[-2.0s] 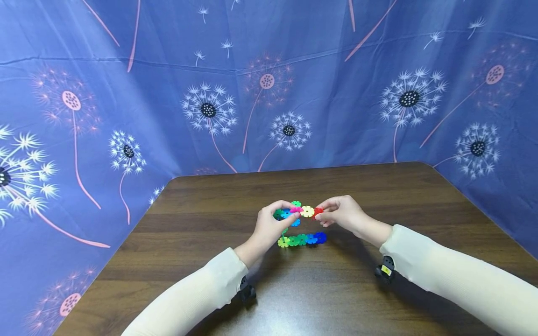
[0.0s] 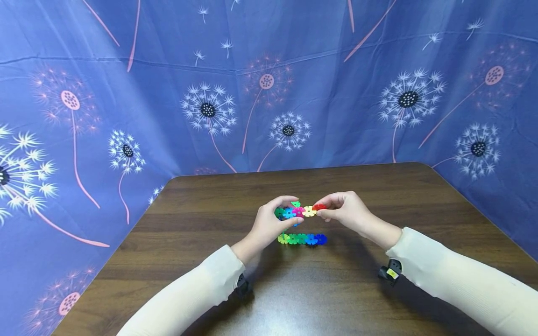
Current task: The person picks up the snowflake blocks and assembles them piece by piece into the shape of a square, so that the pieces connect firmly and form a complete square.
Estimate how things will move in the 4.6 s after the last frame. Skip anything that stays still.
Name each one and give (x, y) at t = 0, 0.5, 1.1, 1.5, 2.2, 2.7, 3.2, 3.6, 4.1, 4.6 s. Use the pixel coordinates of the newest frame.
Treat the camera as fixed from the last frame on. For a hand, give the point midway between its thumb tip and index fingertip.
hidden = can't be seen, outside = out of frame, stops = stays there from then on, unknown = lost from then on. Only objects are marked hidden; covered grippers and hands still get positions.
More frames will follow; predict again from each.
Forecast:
pale yellow snowflake block: (309, 211) (304, 212) (294, 206) (286, 211) (284, 219) (283, 225) (282, 225) (282, 223) stops
red snowflake block: (319, 207) (315, 209) (304, 205) (293, 209) (285, 218) (281, 215) (280, 215) stops
light blue snowflake block: (296, 224) (296, 224) (296, 224) (296, 224) (296, 224) (296, 224) (292, 220) (293, 220) (293, 217) (292, 211)
left hand: (307, 211) (319, 211) (308, 209) (299, 213) (294, 221) (290, 219) (290, 218) (288, 217) (285, 214) (285, 212)
right hand: (322, 212) (318, 214) (321, 212) (323, 208) (301, 216) (297, 220) (297, 219) (298, 222) (300, 219) (300, 213)

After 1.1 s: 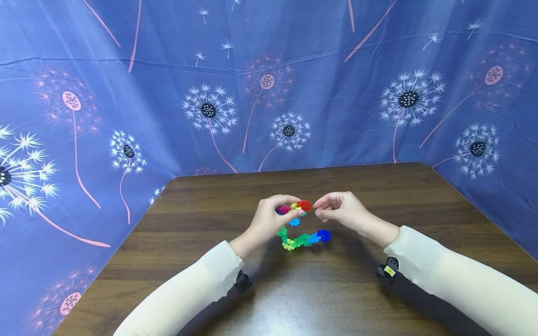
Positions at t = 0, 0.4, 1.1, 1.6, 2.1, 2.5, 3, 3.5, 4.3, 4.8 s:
pale yellow snowflake block: (294, 206) (286, 211) (284, 219) (283, 225) (282, 225) (282, 223) stops
red snowflake block: (304, 205) (294, 209) (287, 218) (282, 215) (281, 215) (281, 215) (280, 212) stops
light blue snowflake block: (295, 222) (295, 222) (295, 222) (295, 222) (292, 220) (293, 220) (293, 217) (292, 211) stops
left hand: (308, 209) (300, 213) (295, 221) (291, 219) (290, 218) (289, 217) stops
right hand: (322, 213) (324, 208) (301, 217) (298, 221) (297, 219) (299, 222) (301, 219) (300, 213) stops

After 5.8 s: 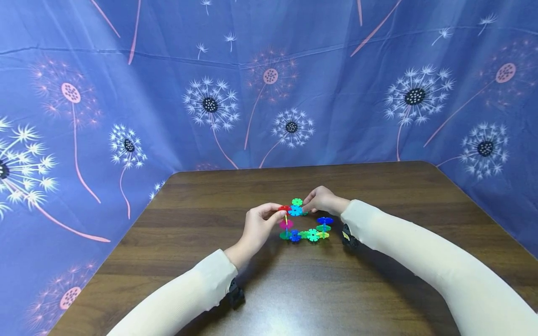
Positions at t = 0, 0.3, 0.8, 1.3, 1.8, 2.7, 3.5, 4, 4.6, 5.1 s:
right hand: (308, 210) (307, 213) (310, 213) (312, 211) (316, 209) (311, 212) (310, 208) (314, 197) (309, 197) (303, 198)

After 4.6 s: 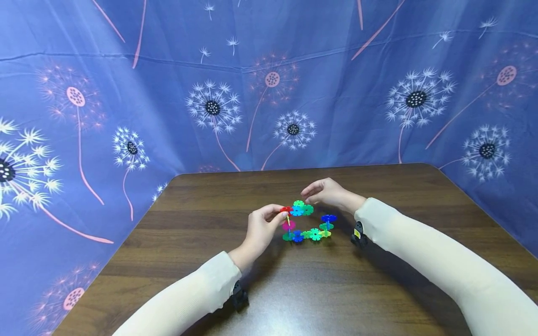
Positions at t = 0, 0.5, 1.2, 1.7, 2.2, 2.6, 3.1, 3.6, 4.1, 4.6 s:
light green snowflake block: (298, 203) (298, 203) (301, 204) (306, 202) (312, 211) (310, 210) (308, 208) (310, 210) (309, 208) (314, 205)
left hand: (292, 215) (292, 214) (291, 214) (292, 214) (291, 213) (291, 212) (298, 204) (310, 207) (308, 206) (304, 202)
right hand: (310, 199) (304, 200) (306, 205) (311, 204) (314, 207) (312, 208) (308, 209) (307, 211) (309, 208) (316, 203)

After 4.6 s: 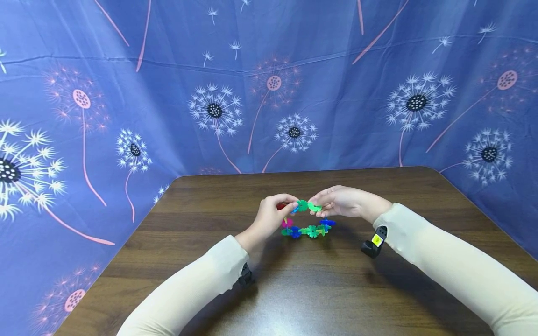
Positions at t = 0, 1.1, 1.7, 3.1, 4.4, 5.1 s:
left hand: (304, 204) (306, 204) (307, 204) (311, 205) (297, 220) (294, 217)
right hand: (316, 206) (314, 204) (322, 200) (333, 207) stops

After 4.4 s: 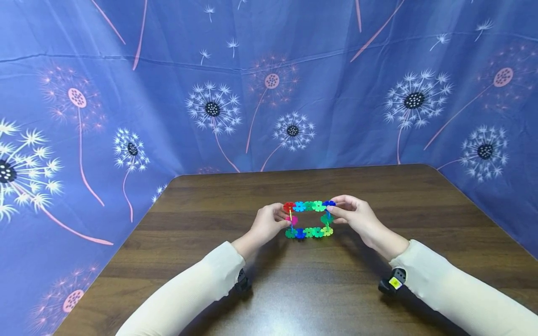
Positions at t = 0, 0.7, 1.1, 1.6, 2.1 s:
light green snowflake block: (319, 206) (318, 201) (314, 198) (313, 197) (310, 200)
right hand: (334, 207) (334, 203) (330, 199) (327, 198) (324, 203)

